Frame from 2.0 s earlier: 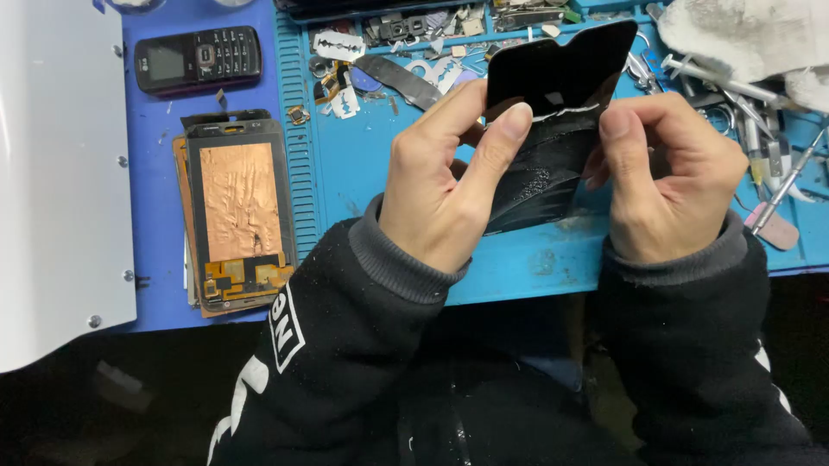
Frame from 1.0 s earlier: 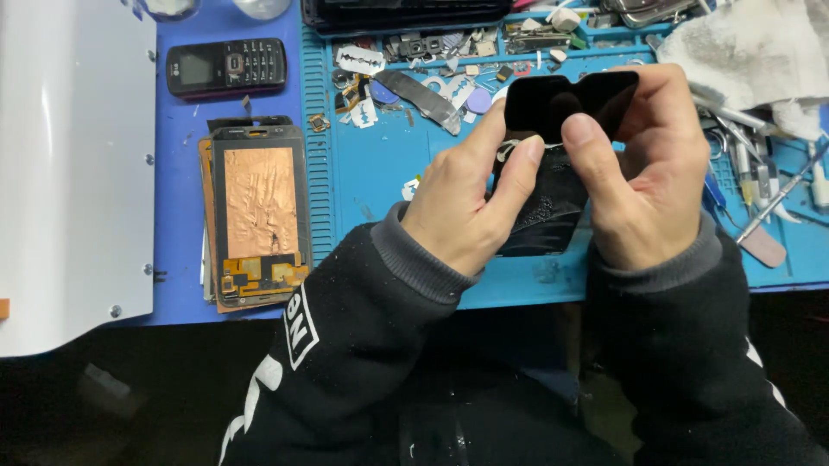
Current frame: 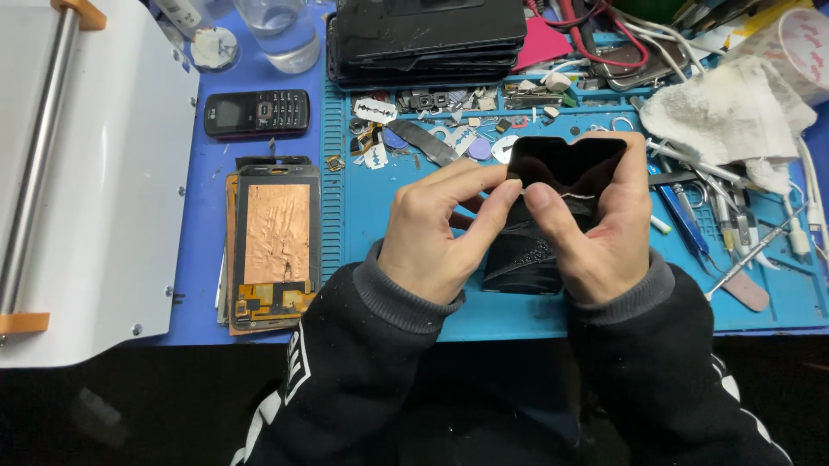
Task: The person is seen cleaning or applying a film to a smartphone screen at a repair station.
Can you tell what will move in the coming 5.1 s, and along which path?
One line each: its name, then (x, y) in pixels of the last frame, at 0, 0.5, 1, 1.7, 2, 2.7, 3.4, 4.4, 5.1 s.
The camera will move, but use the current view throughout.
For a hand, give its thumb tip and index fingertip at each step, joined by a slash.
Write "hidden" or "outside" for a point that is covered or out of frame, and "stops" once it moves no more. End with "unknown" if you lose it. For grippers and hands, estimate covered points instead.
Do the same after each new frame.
left hand: (511, 195)/(512, 187) (486, 177)/(517, 181) (506, 194)/(502, 169) (501, 197)/(507, 182) (505, 203)/(519, 186) (503, 206)/(515, 185) (505, 188)/(518, 196) (506, 189)/(515, 171) (505, 188)/(515, 173)
right hand: (540, 195)/(574, 149) (548, 184)/(571, 147) (563, 185)/(562, 155) (565, 186)/(563, 150) (538, 192)/(565, 152) (546, 193)/(573, 154) (510, 211)/(569, 156) (564, 220)/(574, 144) (562, 223)/(573, 145)

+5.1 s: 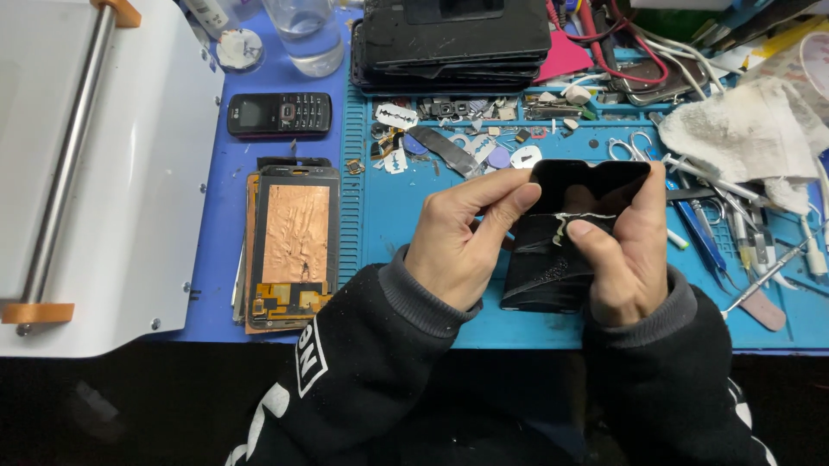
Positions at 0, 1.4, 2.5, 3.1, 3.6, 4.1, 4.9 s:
black notched phone screen panel: (567, 233) (552, 235) (540, 227) (537, 224) (535, 221) (532, 219) (525, 213)
left hand: (532, 197)/(541, 184) (524, 192)/(528, 180) (509, 187)/(512, 176) (506, 186)/(509, 165) (501, 182)/(508, 164) (496, 181)/(500, 167) (493, 176)/(495, 167)
right hand: (583, 235)/(597, 159) (575, 232)/(572, 159) (562, 221)/(599, 169) (566, 222)/(568, 191) (625, 208)/(573, 188) (590, 204)/(571, 184) (563, 222)/(569, 191)

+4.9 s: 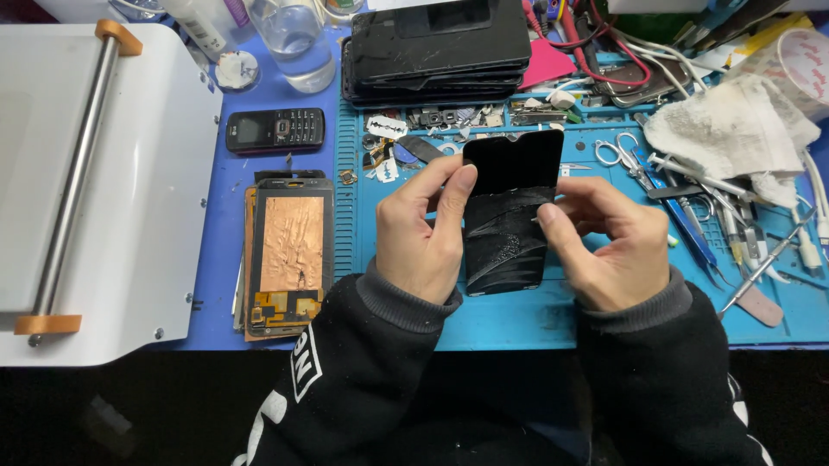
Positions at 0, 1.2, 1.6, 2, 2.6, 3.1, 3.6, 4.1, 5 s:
black notched phone screen panel: (509, 211) (489, 190) (492, 192) (491, 193) (494, 198) (493, 198) (495, 201) (494, 200) (525, 208)
left hand: (473, 176)/(476, 167) (420, 158)/(443, 170) (427, 159)/(450, 169) (439, 167)/(448, 165) (444, 171)/(449, 163) (442, 170)/(446, 160) (447, 172)/(452, 166) (446, 174)/(452, 166) (490, 189)/(491, 178)
right hand: (549, 219)/(553, 189) (569, 194)/(561, 176) (568, 205)/(551, 185) (577, 191)/(569, 154) (567, 202)/(568, 172) (574, 206)/(560, 184) (583, 205)/(567, 184) (575, 201)/(573, 182) (572, 195)/(571, 189)

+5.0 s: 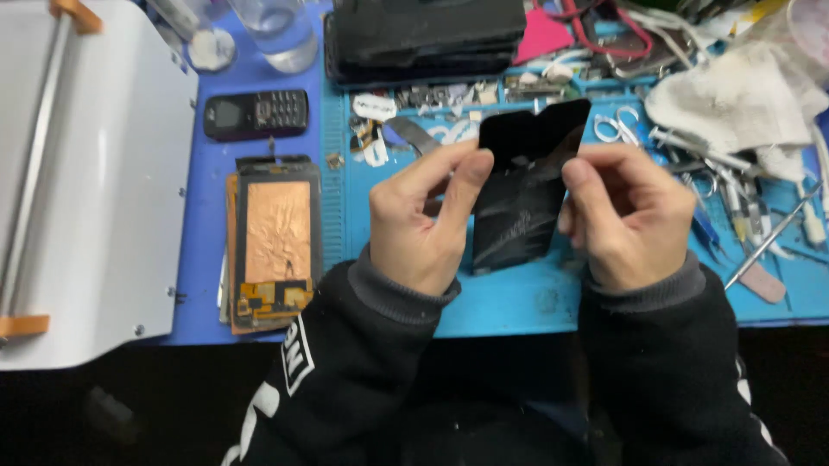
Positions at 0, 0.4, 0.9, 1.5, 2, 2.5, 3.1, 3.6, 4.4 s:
left hand: (487, 164)/(487, 152) (496, 186)/(500, 166) (509, 185)/(507, 167) (504, 190)/(504, 181) (497, 179)/(498, 176) (498, 184)/(500, 176) (494, 185)/(496, 177) (499, 189)/(502, 176) (497, 192)/(499, 179)
right hand: (573, 170)/(572, 164) (577, 168)/(583, 163) (572, 186)/(577, 181) (576, 164)/(581, 178) (580, 182)/(568, 163) (576, 180)/(573, 169) (577, 185)/(571, 170) (571, 177)/(571, 183) (570, 196)/(574, 183)

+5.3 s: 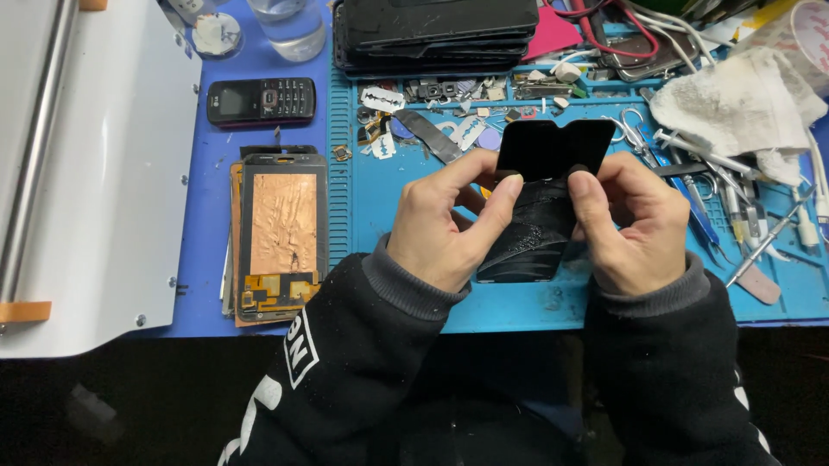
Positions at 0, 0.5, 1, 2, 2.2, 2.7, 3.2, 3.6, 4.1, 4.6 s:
left hand: (515, 192)/(517, 175) (516, 193)/(509, 195) stops
right hand: (577, 184)/(579, 192) (576, 177)/(577, 189) (592, 174)/(584, 191) (561, 202)/(572, 176) (565, 178)/(559, 164) (569, 183)/(559, 161) (571, 200)/(561, 159) (551, 195)/(557, 155) (543, 190)/(548, 152) (554, 184)/(548, 152)

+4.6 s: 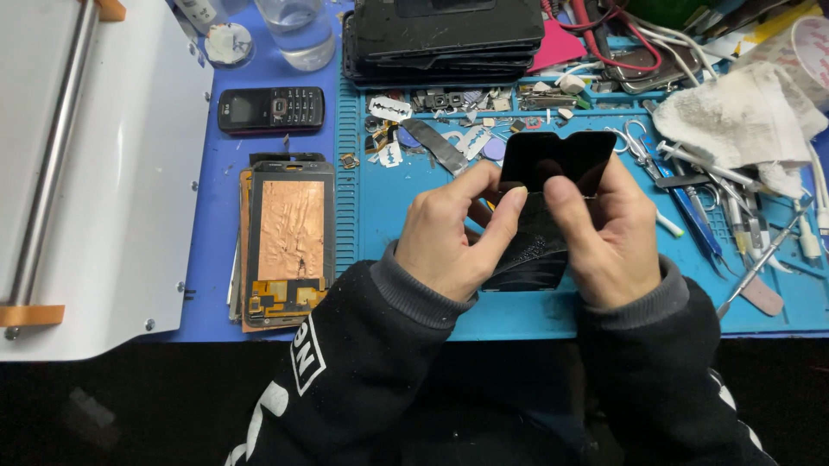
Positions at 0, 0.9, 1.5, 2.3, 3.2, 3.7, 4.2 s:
left hand: (521, 204)/(509, 203) (520, 203)/(511, 205) (519, 203)/(512, 202) (519, 208)/(516, 204) (525, 202)/(527, 186) (512, 183)/(505, 211) (514, 211)/(519, 193)
right hand: (556, 190)/(550, 159) (551, 203)/(553, 166) (539, 211)/(549, 162) (536, 196)/(544, 166) (524, 231)/(547, 165) stops

